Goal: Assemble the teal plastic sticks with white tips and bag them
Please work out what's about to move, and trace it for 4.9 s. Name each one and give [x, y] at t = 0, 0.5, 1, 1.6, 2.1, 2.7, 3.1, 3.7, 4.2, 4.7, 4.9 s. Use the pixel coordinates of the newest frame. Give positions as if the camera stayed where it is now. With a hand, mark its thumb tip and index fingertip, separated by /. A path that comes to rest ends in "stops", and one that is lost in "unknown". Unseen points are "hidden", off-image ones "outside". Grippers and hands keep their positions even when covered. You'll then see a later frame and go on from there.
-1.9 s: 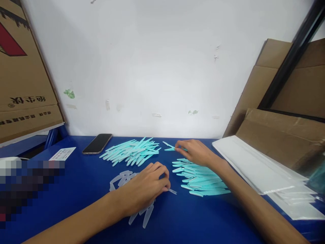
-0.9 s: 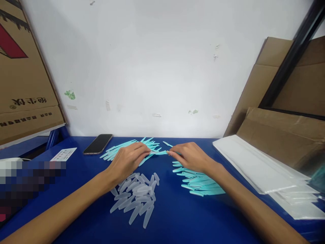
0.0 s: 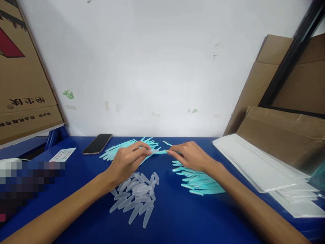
teal plastic stick: [167, 152] [167, 151] [167, 152] [167, 151] [167, 152] [164, 156] [172, 148] [179, 153] stops
translucent plastic cap: [153, 152] [153, 151] [154, 151] [154, 151] [155, 153] [156, 155] [164, 148] [168, 153] stops
teal plastic stick: hidden hidden hidden hidden hidden hidden hidden hidden [191, 159] [185, 142] [175, 147]
translucent plastic cap: hidden hidden hidden hidden hidden hidden hidden hidden [158, 173] [149, 154] [148, 152]
left hand: [146, 154]/[152, 154] [148, 153]/[151, 154] [148, 154]/[154, 150] [145, 153]/[152, 150] [148, 156]/[155, 152] [144, 156]/[156, 154] [152, 160]/[155, 157] [149, 175]/[157, 180] [155, 172]/[158, 174] [148, 158]/[149, 158] [147, 155]/[149, 153]
right hand: [169, 152]/[170, 156] [170, 152]/[170, 156] [169, 153]/[169, 157] [170, 152]/[170, 156] [169, 153]/[170, 158] [165, 157]/[165, 163] [173, 149]/[174, 154] [181, 150]/[178, 149] [189, 158]/[188, 158] [183, 143]/[182, 143] [175, 147]/[172, 146]

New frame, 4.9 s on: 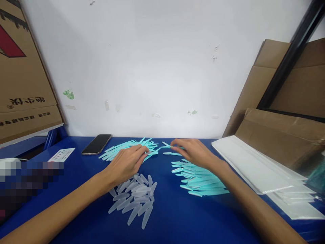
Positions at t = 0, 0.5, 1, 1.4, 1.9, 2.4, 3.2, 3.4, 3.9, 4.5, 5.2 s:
teal plastic stick: [175, 148] [166, 154] [165, 159] [164, 158] [189, 143] [190, 154] hidden hidden hidden hidden hidden
translucent plastic cap: [148, 153] [151, 154] [155, 159] [155, 157] [180, 141] [179, 148] hidden hidden hidden hidden hidden
teal plastic stick: hidden hidden hidden hidden hidden hidden [182, 146] [171, 151] [166, 156] [165, 160] [170, 157]
translucent plastic cap: hidden hidden hidden hidden hidden [155, 181] [155, 159] [152, 154] [154, 157] [156, 159] [161, 157]
left hand: [147, 156]/[149, 154] [148, 156]/[152, 154] [151, 159]/[156, 159] [152, 157]/[157, 155] [153, 176]/[156, 177] [153, 179]/[154, 180] [150, 159]/[152, 160] [148, 155]/[150, 155] [150, 157]/[153, 157] [152, 158]/[157, 158] [151, 161]/[156, 161]
right hand: [174, 148]/[172, 147] [167, 155]/[164, 154] [164, 160]/[160, 159] [163, 159]/[160, 157] [186, 142]/[187, 144] [192, 154]/[192, 154] [181, 145]/[179, 144] [172, 152]/[169, 151] [167, 158]/[164, 157] [164, 161]/[159, 159] [168, 157]/[167, 156]

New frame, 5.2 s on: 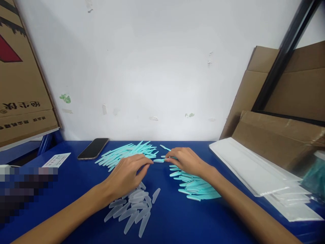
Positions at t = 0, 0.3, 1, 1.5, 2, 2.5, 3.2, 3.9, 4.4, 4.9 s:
teal plastic stick: hidden hidden [184, 166] [182, 163] [177, 155] [165, 158] [161, 159] [160, 159] [161, 158] [163, 161]
translucent plastic cap: [156, 195] [156, 195] [157, 191] [159, 184] [149, 166] [142, 161] [144, 159] [148, 158] [152, 159] [154, 161]
left hand: [148, 166]/[154, 165] [158, 184]/[159, 185] [160, 193]/[158, 192] [161, 184]/[159, 185] [153, 161]/[152, 163] [145, 152]/[142, 158] [148, 154]/[144, 152] [148, 153]/[142, 155] [150, 156]/[147, 157] [153, 159]/[150, 160]
right hand: [166, 160]/[165, 160] [174, 155]/[173, 155] [179, 166]/[180, 166] [178, 161]/[178, 163] [174, 154]/[175, 155] [168, 161]/[160, 160] [163, 162]/[158, 160] [161, 161]/[158, 156] [160, 162]/[157, 154] [159, 164]/[154, 152]

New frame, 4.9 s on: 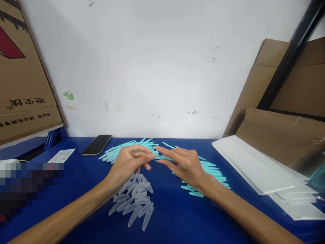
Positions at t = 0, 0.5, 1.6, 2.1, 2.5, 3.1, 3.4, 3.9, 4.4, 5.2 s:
teal plastic stick: [166, 158] [185, 137] hidden hidden hidden hidden hidden hidden hidden hidden
translucent plastic cap: [157, 157] [177, 133] hidden hidden hidden hidden hidden hidden hidden hidden
teal plastic stick: hidden hidden [190, 161] [176, 145] [166, 153] [163, 161] [163, 157] [192, 148] [193, 150] hidden
translucent plastic cap: hidden hidden [152, 168] [148, 156] [149, 154] [152, 162] [153, 159] [183, 145] [184, 145] hidden
translucent plastic cap: hidden hidden hidden hidden hidden hidden hidden [150, 188] [155, 183] [152, 159]
left hand: [155, 156]/[152, 156] [156, 173]/[153, 172] [154, 171]/[150, 175] [150, 158]/[151, 159] [150, 158]/[150, 157] [155, 163]/[155, 165] [158, 164]/[158, 160] [154, 185]/[153, 183] [158, 181]/[155, 181] [151, 162]/[155, 158]
right hand: [162, 161]/[157, 149] [183, 138]/[182, 137] [187, 161]/[188, 163] [177, 146]/[173, 143] [169, 155]/[164, 152] [163, 164]/[157, 160] [167, 159]/[162, 155] [189, 145]/[189, 147] [189, 146]/[189, 147] [190, 165]/[192, 164]

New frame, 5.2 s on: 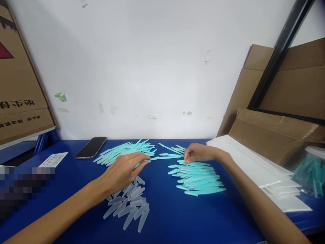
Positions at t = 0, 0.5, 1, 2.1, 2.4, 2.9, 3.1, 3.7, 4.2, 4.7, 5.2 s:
teal plastic stick: [191, 163] [184, 142] [164, 158] [159, 162] [172, 148] [192, 149] hidden hidden hidden hidden hidden
translucent plastic cap: [148, 161] [149, 160] [148, 159] [148, 162] [162, 144] [183, 146] [183, 145] hidden hidden hidden hidden
teal plastic stick: hidden hidden hidden hidden hidden hidden hidden [194, 164] [192, 156] [166, 158] [161, 160]
translucent plastic cap: hidden hidden hidden hidden [140, 180] [142, 180] [144, 180] [146, 173] [147, 166] [146, 157] [151, 161]
left hand: [147, 163]/[151, 159] [147, 163]/[151, 159] [146, 160]/[150, 158] [150, 163]/[154, 158] [146, 166]/[149, 162] [145, 182]/[141, 181] [146, 181]/[142, 180] [148, 172]/[145, 175] [148, 166]/[150, 166] [147, 157]/[150, 157] [149, 161]/[154, 158]
right hand: [185, 164]/[187, 164] [179, 142]/[179, 144] [162, 160]/[159, 157] [157, 166]/[156, 161] [171, 145]/[169, 145] [191, 145]/[188, 147] [190, 147]/[188, 147] [185, 164]/[188, 164] [182, 152]/[183, 154] [164, 158]/[161, 159] [159, 163]/[155, 161]

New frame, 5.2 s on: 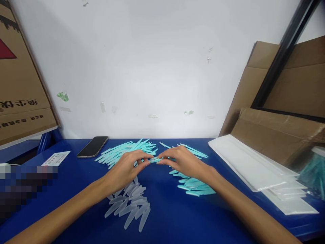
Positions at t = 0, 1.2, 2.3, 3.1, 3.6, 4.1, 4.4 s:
teal plastic stick: [162, 159] [198, 138] hidden hidden hidden hidden hidden
translucent plastic cap: [152, 161] [189, 137] hidden hidden hidden hidden hidden
teal plastic stick: hidden hidden [192, 164] [193, 164] [171, 153] [164, 161] [165, 157]
translucent plastic cap: hidden hidden [141, 189] [147, 179] [149, 168] [149, 161] [149, 160]
left hand: [150, 161]/[155, 158] [149, 173]/[144, 170] [145, 191]/[142, 188] [151, 179]/[143, 183] [152, 167]/[147, 172] [150, 161]/[150, 163] [149, 160]/[149, 162]
right hand: [160, 163]/[156, 161] [193, 139]/[194, 139] [186, 167]/[184, 163] [185, 161]/[186, 162] [169, 154]/[165, 153] [161, 162]/[157, 160] [162, 159]/[159, 157]

